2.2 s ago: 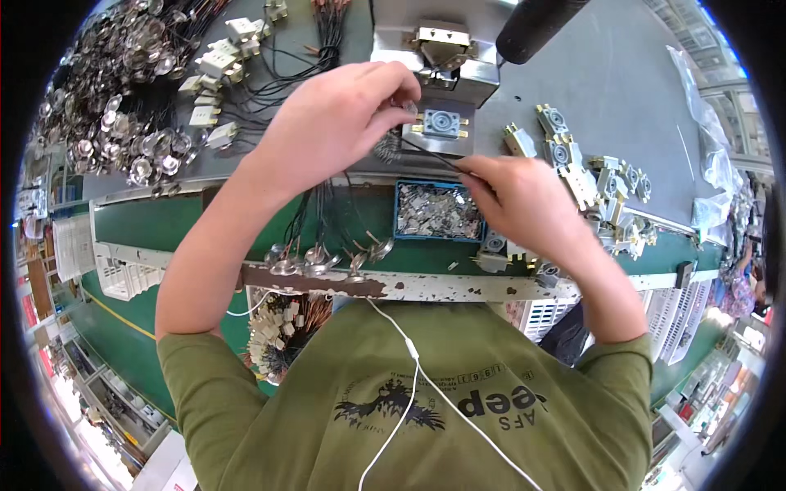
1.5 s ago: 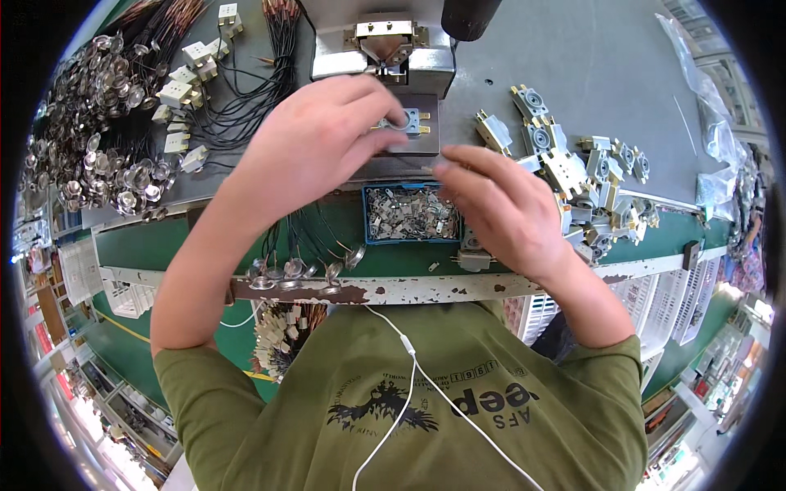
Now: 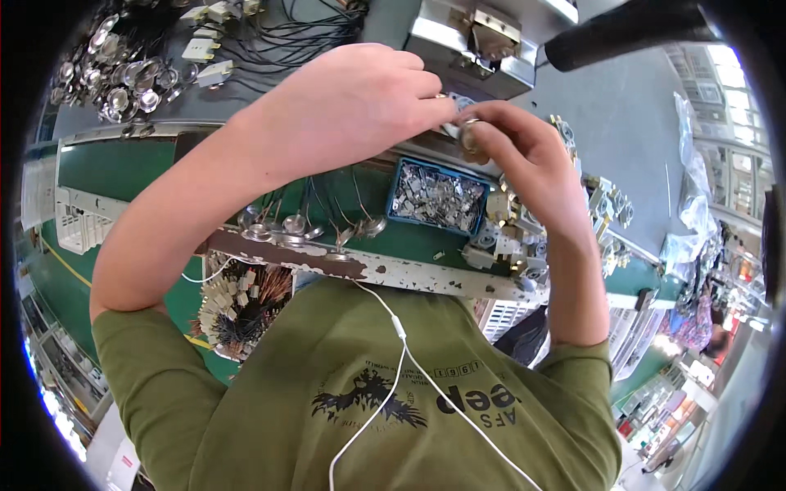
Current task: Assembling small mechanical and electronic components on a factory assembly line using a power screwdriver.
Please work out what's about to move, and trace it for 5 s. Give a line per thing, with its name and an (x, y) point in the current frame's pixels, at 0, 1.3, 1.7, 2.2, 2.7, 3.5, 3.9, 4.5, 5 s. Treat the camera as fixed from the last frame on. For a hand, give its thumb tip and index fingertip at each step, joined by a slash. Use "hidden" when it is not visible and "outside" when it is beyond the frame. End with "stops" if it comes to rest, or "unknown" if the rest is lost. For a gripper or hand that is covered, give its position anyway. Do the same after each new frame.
black power screwdriver: (626, 29) (626, 29) (644, 75) (644, 30) (642, 19) outside outside (621, 9) (641, 70)
metal disc with black capillary lead: (472, 137) (452, 112) (454, 112) stops
left hand: (407, 122)/(416, 114) (434, 117)/(449, 97) (439, 116)/(454, 95) unknown

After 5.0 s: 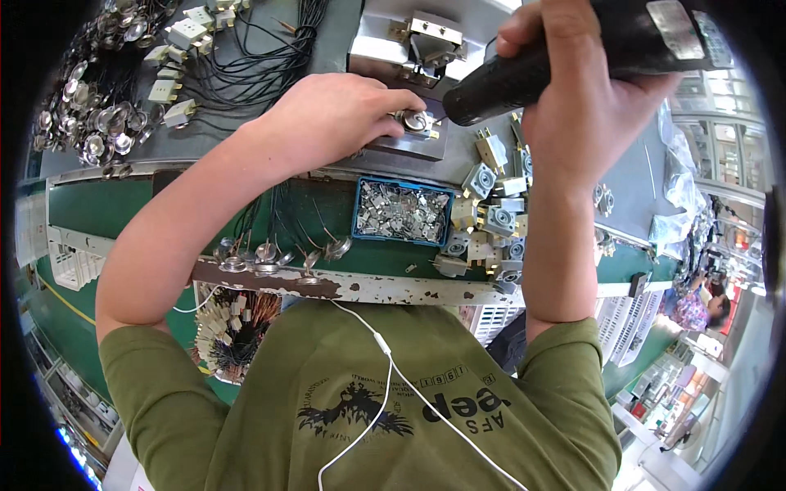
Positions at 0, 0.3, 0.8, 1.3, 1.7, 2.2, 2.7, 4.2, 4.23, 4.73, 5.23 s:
black power screwdriver: (589, 52) (568, 45) (506, 68) (550, 104) (614, 104) (602, 17) outside (554, 33) (547, 31) (513, 25) (423, 70)
left hand: (396, 131)/(411, 105) (393, 133)/(410, 108) (391, 132)/(408, 110) (395, 132)/(415, 109) (374, 215)/(372, 212) (373, 219)/(378, 211) (383, 219)/(393, 213) (381, 133)/(382, 124) (381, 133)/(382, 124) (383, 134)/(380, 124) (388, 130)/(382, 106)
right hand: (625, 26)/(615, 7) outside outside outside (700, 66)/(675, 21) outside outside unknown

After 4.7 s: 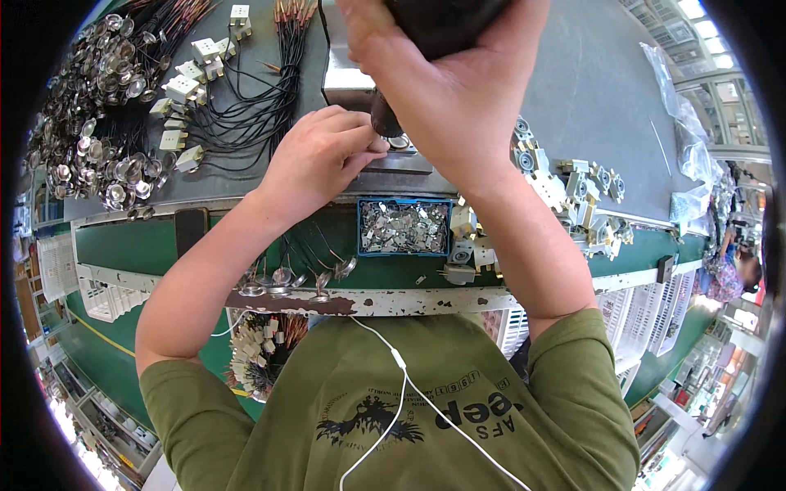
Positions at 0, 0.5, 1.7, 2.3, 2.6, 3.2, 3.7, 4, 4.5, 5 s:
black power screwdriver: (436, 27) (377, 85) (455, 12) stops
grey and cream thermostat body: (398, 145) (404, 134) (287, 72) (180, 90) stops
grey and cream thermostat body: hidden hidden hidden (525, 118) (451, 132) (388, 140) (399, 137) stops
small coil spring: hidden hidden hidden hidden hidden hidden hidden (246, 160) (254, 202) (258, 219)
left hand: (371, 154)/(367, 146) (377, 149)/(369, 127) (285, 110)/(285, 74) (311, 110)/(310, 93) (304, 110)/(308, 91) (302, 137)/(314, 114) (281, 144)/(283, 122) (253, 169)/(257, 149) (238, 206)/(246, 192) (238, 232)/(248, 222)
right hand: (336, 2)/outside (302, 12)/outside (556, 99)/(560, 80) (529, 143)/(517, 100) (463, 160)/(448, 116) (382, 152)/(350, 120) (350, 135)/(344, 120) (305, 247)/(286, 245) (322, 239)/(287, 246) (303, 248)/(280, 243)

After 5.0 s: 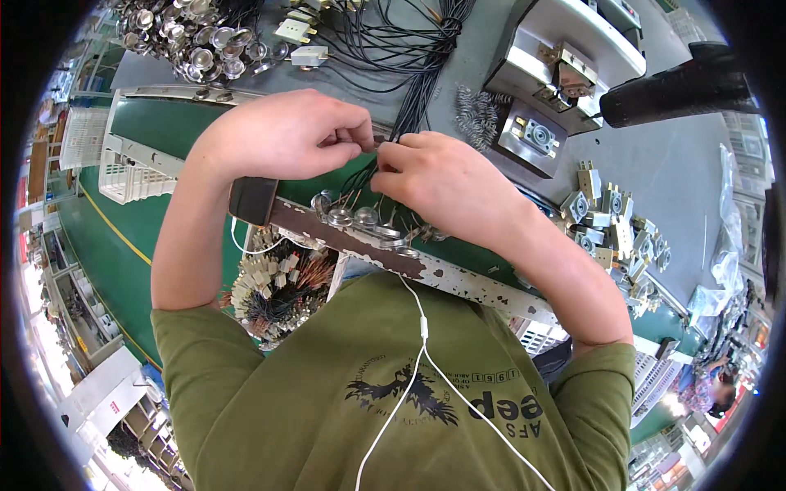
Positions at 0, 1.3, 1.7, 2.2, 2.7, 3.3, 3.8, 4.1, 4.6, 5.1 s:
metal disc with black capillary lead: hidden (527, 170) (558, 216) (571, 211) (570, 172) (587, 147) (542, 159) (547, 159) (502, 193) (537, 135)
small coil spring: (372, 146) (527, 120) (536, 134) (540, 132) hidden hidden hidden hidden hidden hidden
left hand: (347, 150)/(356, 145) (512, 117)/(529, 108) (527, 133)/(531, 123) (531, 143)/(537, 128) (505, 136)/(512, 129) (524, 156)/(514, 145) (480, 141)/(493, 134) (501, 155)/(493, 137) (473, 192)/(503, 168) (520, 141)/(527, 121)
right hand: (404, 195)/(381, 180) (542, 197)/(535, 166) (524, 210)/(545, 171) (544, 220)/(572, 185) (568, 172)/(553, 141) (589, 154)/(584, 127) (543, 160)/(529, 139) (543, 175)/(548, 136) (545, 172)/(563, 132) (721, 173)/(738, 142)

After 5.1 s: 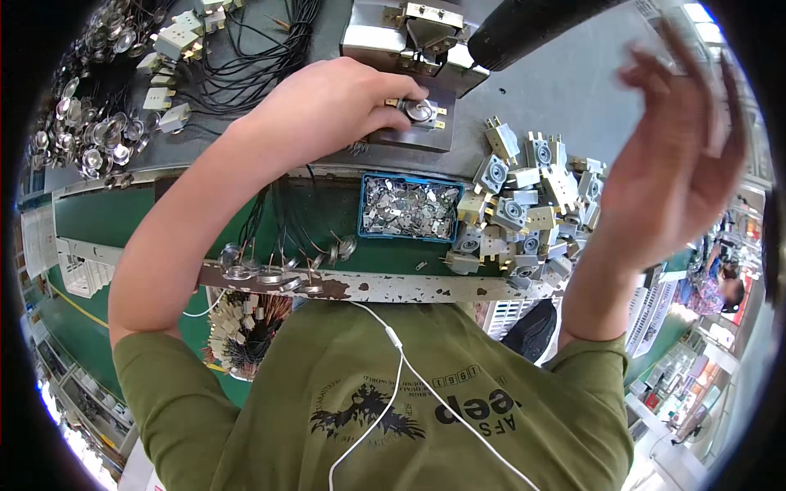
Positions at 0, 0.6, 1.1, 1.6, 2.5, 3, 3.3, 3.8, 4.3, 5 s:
black power screwdriver: (534, 25) (594, 38) outside outside (585, 25) (562, 29) (512, 52) (583, 68) (605, 8) outside
left hand: (399, 125)/(405, 99) (395, 124)/(411, 97) (395, 128)/(414, 101) (392, 128)/(413, 102) (397, 126)/(407, 100) (397, 121)/(411, 96) (393, 118)/(404, 92) (390, 177)/(402, 166) (395, 214)/(402, 205) (391, 212)/(401, 203)

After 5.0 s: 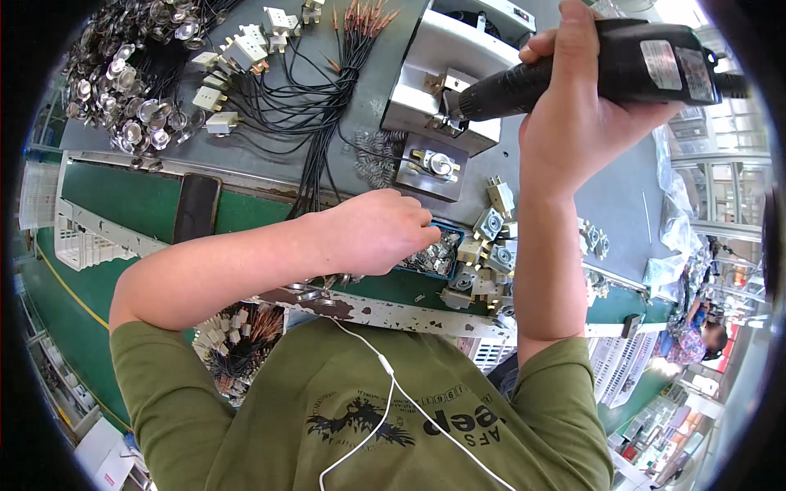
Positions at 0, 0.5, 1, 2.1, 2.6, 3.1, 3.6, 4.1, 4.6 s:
black power screwdriver: (596, 68) (588, 99) (511, 122) (504, 96) (539, 131) (564, 129) (586, 127) stops
grey and cream thermostat body: (436, 164) (436, 164) (438, 167) (437, 168) (439, 165) (422, 170) (238, 63) (234, 84) (234, 84)
metal disc with black capillary lead: (440, 163) (440, 163) (438, 165) (436, 166) (438, 163) (423, 171) hidden hidden hidden
left hand: (402, 249)/(412, 242) (409, 168)/(404, 159) (412, 172)/(408, 163) (410, 174)/(405, 151) (414, 172)/(431, 151) (397, 172)/(429, 154) (230, 74)/(220, 48) (329, 144)/(335, 120) (339, 139)/(337, 127)
right hand: (566, 16)/(617, 26) (553, 32)/(597, 32) (541, 53)/(605, 51) (444, 54)/(477, 28) (546, 20)/outside (622, 220)/(666, 217) (596, 261)/(607, 257) (604, 271)/(610, 263) (606, 274)/(605, 244)

